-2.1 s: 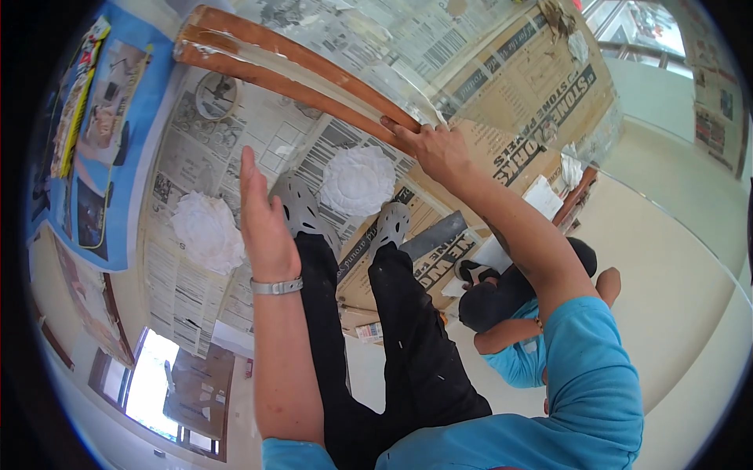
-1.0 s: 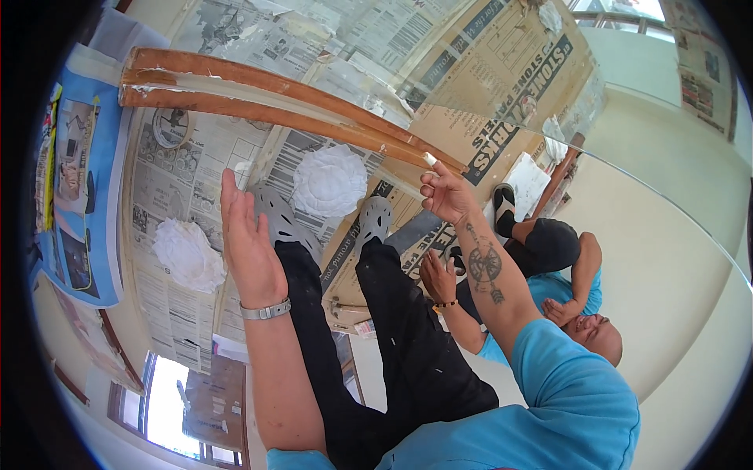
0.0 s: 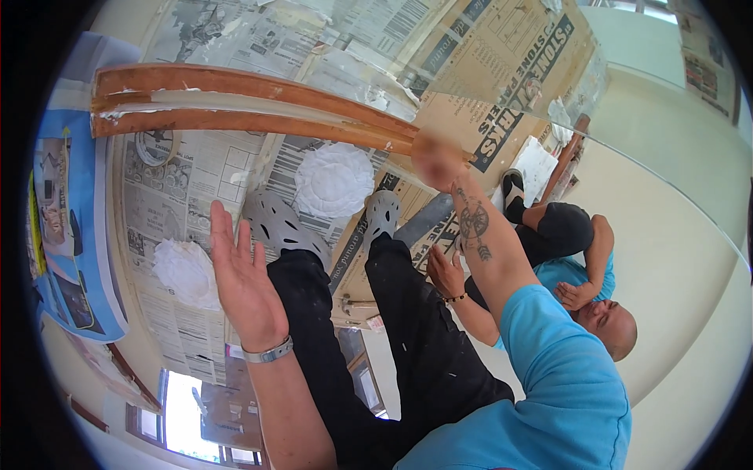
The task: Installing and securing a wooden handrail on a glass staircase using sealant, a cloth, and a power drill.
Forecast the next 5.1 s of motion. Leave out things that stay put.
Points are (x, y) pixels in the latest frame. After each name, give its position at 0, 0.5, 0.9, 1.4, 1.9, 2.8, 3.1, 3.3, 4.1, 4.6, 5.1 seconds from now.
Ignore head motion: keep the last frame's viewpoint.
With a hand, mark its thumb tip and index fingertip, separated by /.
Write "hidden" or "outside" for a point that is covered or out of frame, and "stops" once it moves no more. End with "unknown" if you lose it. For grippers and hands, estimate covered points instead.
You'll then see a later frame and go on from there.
left hand: (208, 238)/(216, 206) (185, 234)/(194, 196) (163, 248)/(173, 207) (158, 260)/(162, 215) (135, 286)/(140, 238) (130, 314)/(128, 269) (136, 309)/(134, 263) (147, 280)/(146, 230) (369, 132)/(339, 122) (367, 113)/(352, 118) (362, 118)/(342, 123)
right hand: (420, 158)/(421, 152) (384, 151)/(385, 154) (340, 160)/(346, 164) (287, 154)/(293, 161) (104, 156)/(122, 174) unknown

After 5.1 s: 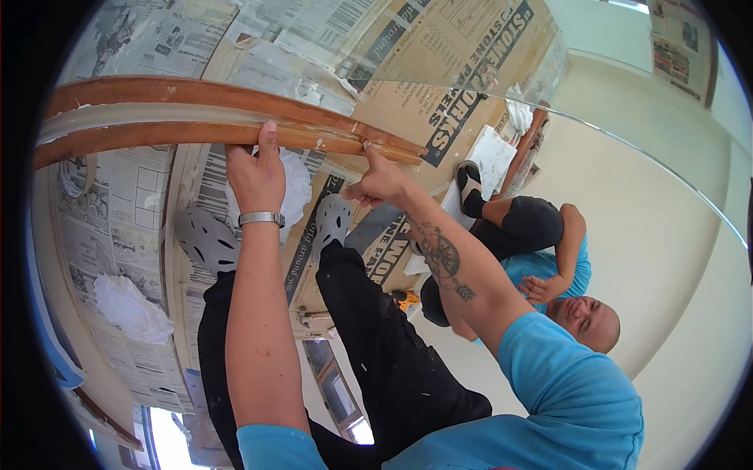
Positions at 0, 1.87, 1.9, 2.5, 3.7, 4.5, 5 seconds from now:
white round cloth rag: (294, 184) (294, 184) (294, 184) (294, 184) (294, 184) (214, 292) (179, 299)
left hand: (271, 121)/(255, 130) (268, 124)/(242, 128) (266, 124)/(240, 129) (223, 223)/(210, 212) (244, 453)/(223, 426) (148, 458)/(160, 448) (104, 387)/(100, 367)
right hand: (349, 195)/(372, 146) (380, 195)/(363, 160) (380, 195)/(365, 158) (322, 256)/(320, 229) (279, 251)/(272, 237) outside unknown

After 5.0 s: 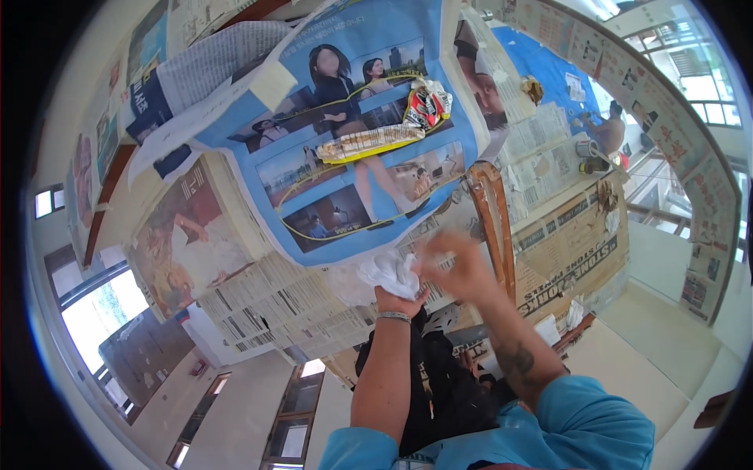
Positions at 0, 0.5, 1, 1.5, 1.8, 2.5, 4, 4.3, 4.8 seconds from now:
white round cloth rag: (389, 274) (357, 272) (483, 262) stops
crumpled yellow and silver sealant pouch: (388, 132) (369, 123) (524, 272) (532, 346) (539, 344) (542, 299) stops
left hand: (377, 268)/(396, 261) (346, 302)/(359, 287) (532, 348)/(530, 327) (533, 367)/(528, 359) (550, 365)/(540, 361) (566, 307)/(552, 308) (557, 302)/(551, 302) stops
right hand: (421, 258)/(425, 254) (403, 108)/(441, 117) (570, 321)/(578, 288) (549, 347)/(545, 344) (559, 346)/(555, 345) (560, 300)/(558, 299) (560, 293)/(555, 292) (569, 305)/(563, 304) (559, 311)/(557, 312)

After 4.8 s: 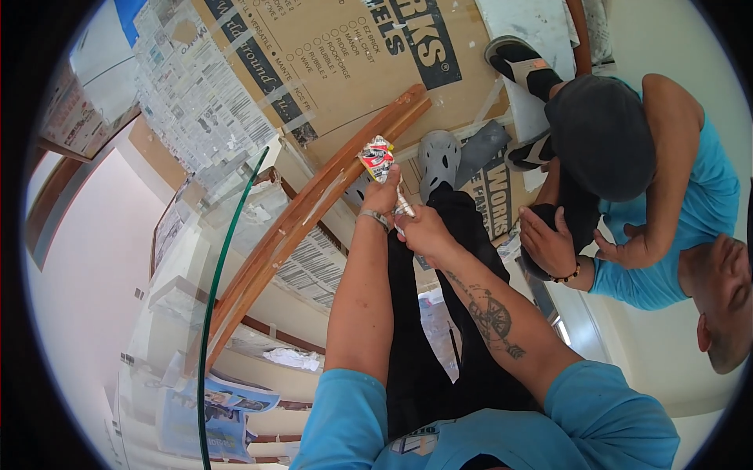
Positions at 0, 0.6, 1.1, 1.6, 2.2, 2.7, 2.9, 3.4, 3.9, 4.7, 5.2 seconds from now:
crumpled yellow and silver sealant pouch: (386, 176) (390, 174) (382, 190) (380, 193) (376, 189) (374, 186) (378, 188) (386, 188) (391, 191) (396, 189) (390, 192)
left hand: (398, 163)/(399, 179) (408, 174)/(404, 183) (394, 175)/(405, 185) (381, 187)/(384, 197) (369, 161)/(374, 165) (370, 163)/(372, 167) (370, 157)/(374, 168) (374, 155)/(374, 162) (375, 155)/(376, 162) (382, 156)/(381, 159) (375, 147)/(382, 150)
right hand: (397, 218)/(395, 224) (404, 206)/(403, 213) (411, 185)/(415, 203) (373, 176)/(373, 169) (373, 171)/(376, 162) (372, 154)/(377, 151) (376, 156)/(381, 153) (377, 147)/(383, 153) (381, 148)/(384, 152) (388, 151)/(391, 152) (386, 146)/(391, 146)

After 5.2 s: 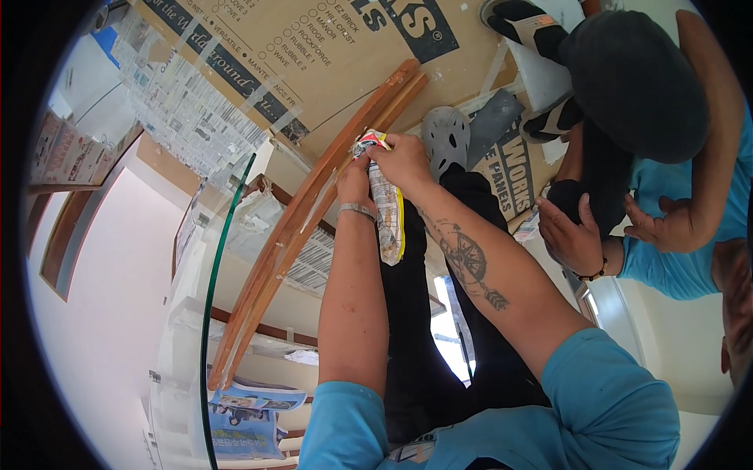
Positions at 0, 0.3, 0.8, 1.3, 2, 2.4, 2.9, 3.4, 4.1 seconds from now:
crumpled yellow and silver sealant pouch: (385, 197) (386, 191) (387, 191) (396, 180) (395, 149) (398, 149) (392, 150) (395, 155) (346, 236)
left hand: (363, 149)/(373, 150) (372, 146)/(381, 146) (371, 140)/(378, 147) (385, 144)/(391, 154) (390, 161)/(390, 172) (398, 162)/(396, 177) (392, 165)/(391, 178) (393, 170)/(389, 184) (350, 252)/(357, 270)
right hand: (372, 148)/(379, 146) (377, 142)/(384, 139) (380, 143)/(383, 139) (389, 134)/(393, 129) (395, 111)/(404, 111) (388, 115)/(401, 111) (384, 112)/(397, 112) (390, 117)/(397, 114) (335, 195)/(342, 191)

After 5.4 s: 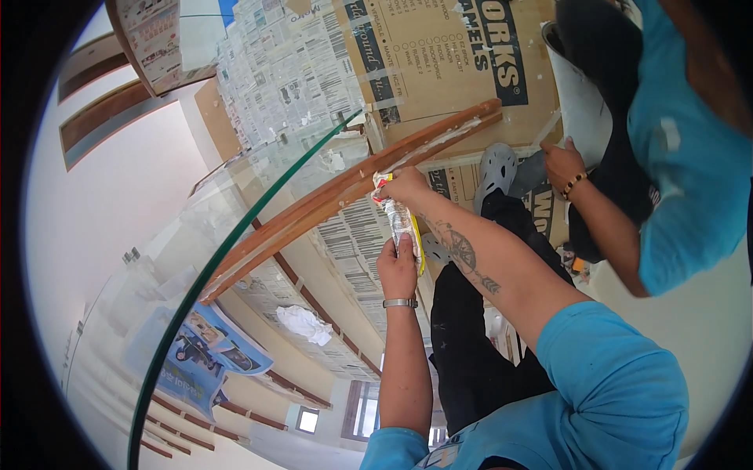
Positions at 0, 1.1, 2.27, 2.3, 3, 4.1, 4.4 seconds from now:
crumpled yellow and silver sealant pouch: (399, 220) (267, 398) (225, 345) (224, 345) (230, 350) (228, 349) (239, 357)
left hand: (406, 233)/(413, 243) (329, 385)/(321, 376) (412, 371)/(417, 367) (412, 371)/(417, 366) stops
right hand: (383, 196)/(390, 186) (263, 399)/(252, 388) (230, 346)/(232, 341) (231, 345)/(233, 341) (237, 351)/(241, 347) (236, 349)/(238, 347) (235, 358)/(237, 356)

